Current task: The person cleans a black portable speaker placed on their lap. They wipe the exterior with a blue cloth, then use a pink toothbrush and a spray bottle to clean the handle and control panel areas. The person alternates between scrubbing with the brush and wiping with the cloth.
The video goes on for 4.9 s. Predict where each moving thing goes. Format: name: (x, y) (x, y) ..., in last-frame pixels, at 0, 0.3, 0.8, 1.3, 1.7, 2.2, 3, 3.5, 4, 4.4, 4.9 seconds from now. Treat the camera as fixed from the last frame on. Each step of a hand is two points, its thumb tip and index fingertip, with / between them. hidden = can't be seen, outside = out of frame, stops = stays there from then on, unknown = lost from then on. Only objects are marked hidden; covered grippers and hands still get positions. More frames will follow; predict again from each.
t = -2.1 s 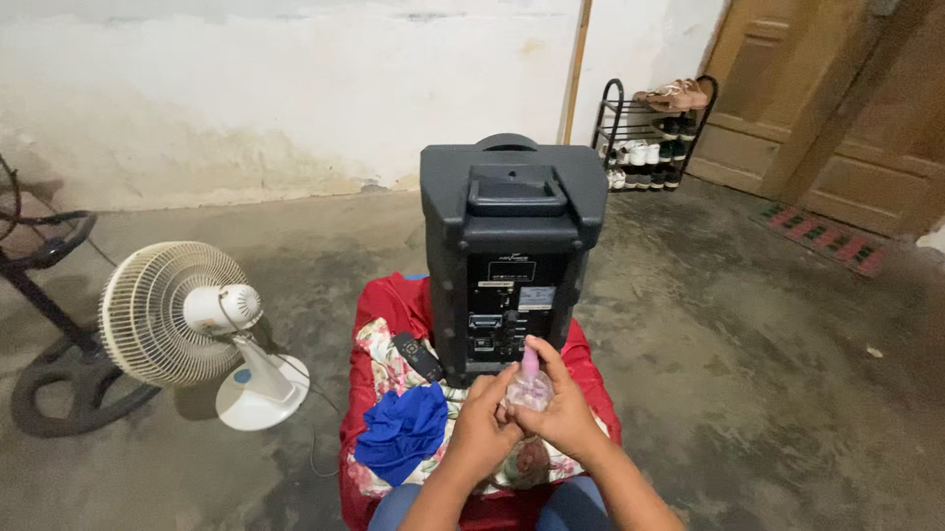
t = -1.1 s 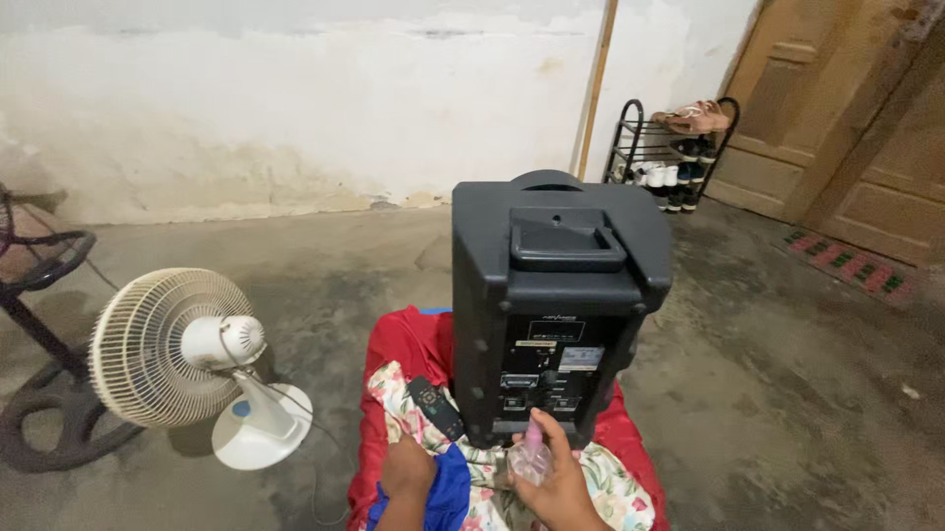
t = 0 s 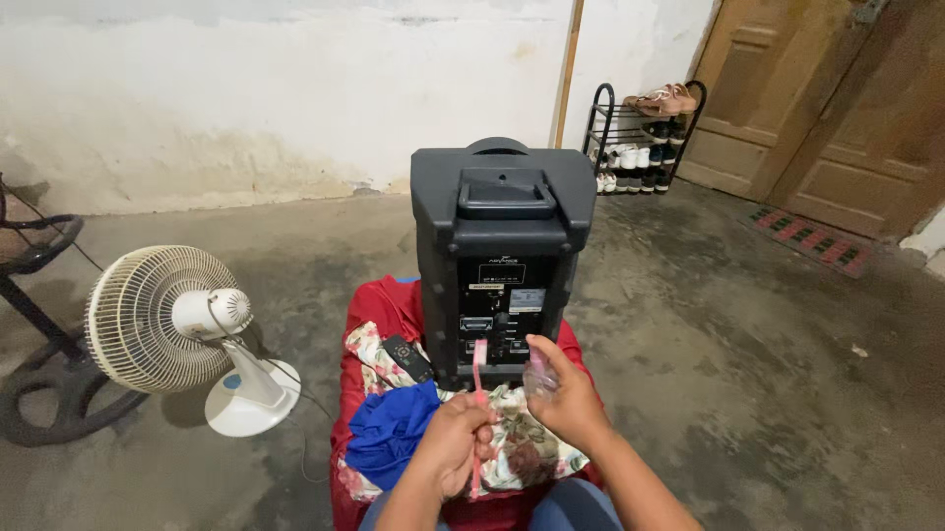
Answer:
small clear spray bottle with pink nozzle: (539, 372) (539, 372) (529, 365) (520, 365) (518, 369) (523, 367) (536, 347) (605, 256) (595, 261) (612, 255) (605, 256)
pink toothbrush: (478, 401) (487, 397) (491, 388) (490, 393) (488, 397) (483, 397) (469, 342) (445, 283) (468, 282) (525, 330) (550, 309)
left hand: (487, 407)/(490, 396) (493, 416)/(497, 406) (488, 415)/(500, 402) (486, 413)/(498, 404) (485, 418)/(497, 409) (478, 424)/(491, 415) (459, 370)/(467, 354) (429, 298)/(430, 288) (449, 295)/(445, 295) (521, 348)/(521, 354) (554, 335)/(558, 342)
right hand: (531, 394)/(530, 339) (533, 396)/(528, 337) (524, 389)/(521, 327) (521, 389)/(507, 329) (519, 389)/(503, 336) (524, 387)/(509, 331) (528, 365)/(535, 309) (594, 280)/(597, 216) (589, 273)/(576, 215) (607, 268)/(588, 210) (598, 267)/(587, 206)

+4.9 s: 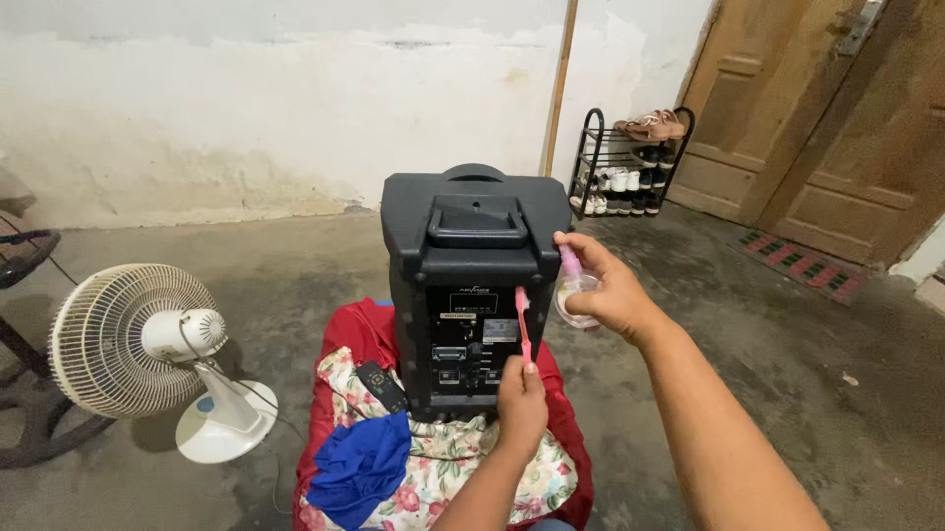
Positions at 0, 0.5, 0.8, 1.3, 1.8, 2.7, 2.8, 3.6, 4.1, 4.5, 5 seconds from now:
small clear spray bottle with pink nozzle: (576, 291) (575, 289) (576, 293) (573, 290) (571, 294) (571, 292) (568, 293) (542, 358) (517, 413) (515, 420) (518, 422)
pink toothbrush: (526, 341) (468, 325) (461, 315) (455, 313) (436, 322) (500, 336) (524, 340) (412, 358) (411, 341) (408, 329) (468, 303)
left hand: (530, 369)/(535, 376) (449, 344)/(448, 343) (440, 332)/(438, 331) (430, 332)/(429, 333) (417, 338)/(416, 339) (516, 355)/(528, 367) (527, 361)/(535, 373) (394, 381)/(386, 383) (406, 378)/(398, 384) (398, 350)/(394, 355) (448, 314)/(446, 320)
right hand: (569, 303)/(557, 239) (568, 301)/(559, 238) (567, 301)/(560, 240) (564, 298)/(559, 238) (560, 302)/(557, 240) (561, 300)/(560, 239) (560, 300)/(559, 240) (528, 372)/(546, 317) (504, 431)/(515, 374) (501, 437)/(514, 378) (504, 442)/(516, 381)

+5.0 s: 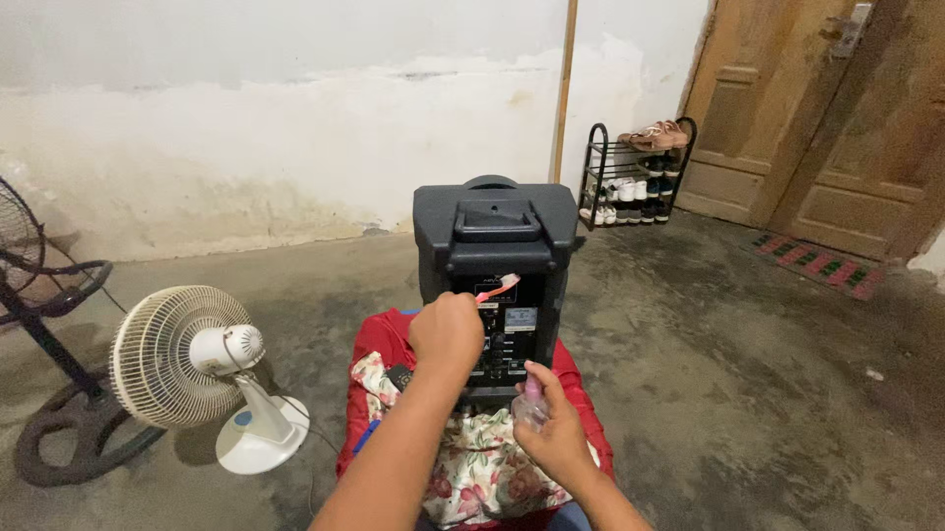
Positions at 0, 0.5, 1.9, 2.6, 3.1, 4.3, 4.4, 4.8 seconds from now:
small clear spray bottle with pink nozzle: (530, 404) (534, 412) (530, 414) (524, 409) (508, 411) (515, 406) (520, 407) (520, 416)
pink toothbrush: (481, 298) (433, 325) (437, 401) (446, 405) (447, 426) (440, 386) (425, 355) (429, 398)
left hand: (465, 308)/(462, 314) (425, 342)/(425, 344) (435, 416)/(433, 421) (432, 427)/(432, 422) (431, 449)/(436, 438) (424, 411)/(426, 402) (412, 375)/(412, 374) (415, 415)/(416, 413)
right hand: (518, 423)/(527, 367) (523, 431)/(534, 375) (515, 434)/(530, 374) (506, 429)/(517, 369) (503, 433)/(489, 382) (509, 425)/(509, 371) stops

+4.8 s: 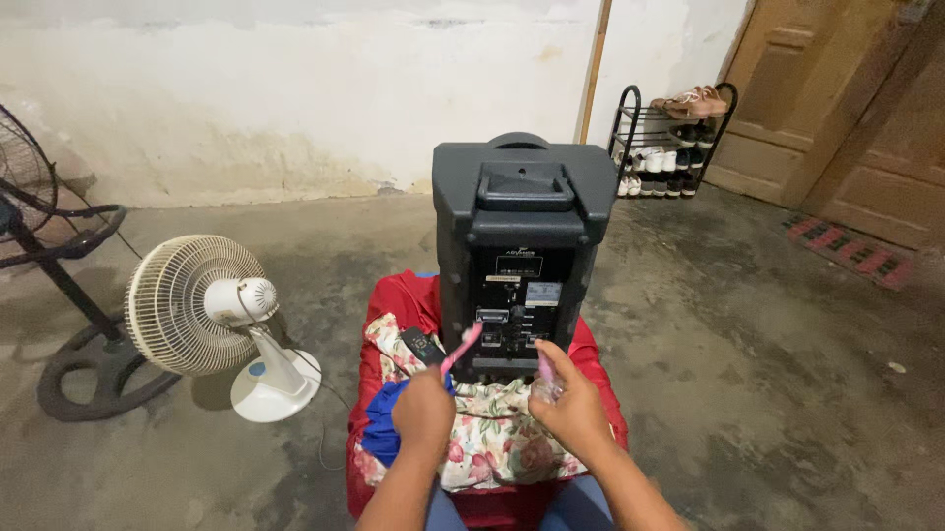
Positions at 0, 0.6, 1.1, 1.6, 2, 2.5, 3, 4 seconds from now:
small clear spray bottle with pink nozzle: (546, 382) (561, 383) (581, 394) (573, 398) (572, 405) (572, 410) (581, 408) (585, 406)
pink toothbrush: (450, 358) (452, 343) (459, 391) (493, 397) (474, 395) (477, 396) (503, 397) (476, 391)
left hand: (436, 374)/(437, 373) (441, 374)/(442, 362) (449, 409)/(449, 402) (485, 418)/(485, 414) (471, 416)/(471, 417) (476, 423)/(477, 424) (500, 418)/(500, 419) (465, 402)/(465, 405)
right hand: (534, 395)/(541, 340) (542, 399)/(555, 348) (563, 404)/(579, 358) (556, 408)/(570, 361) (556, 415)/(568, 372) (557, 422)/(570, 376) (566, 416)/(583, 373) (567, 416)/(587, 373)

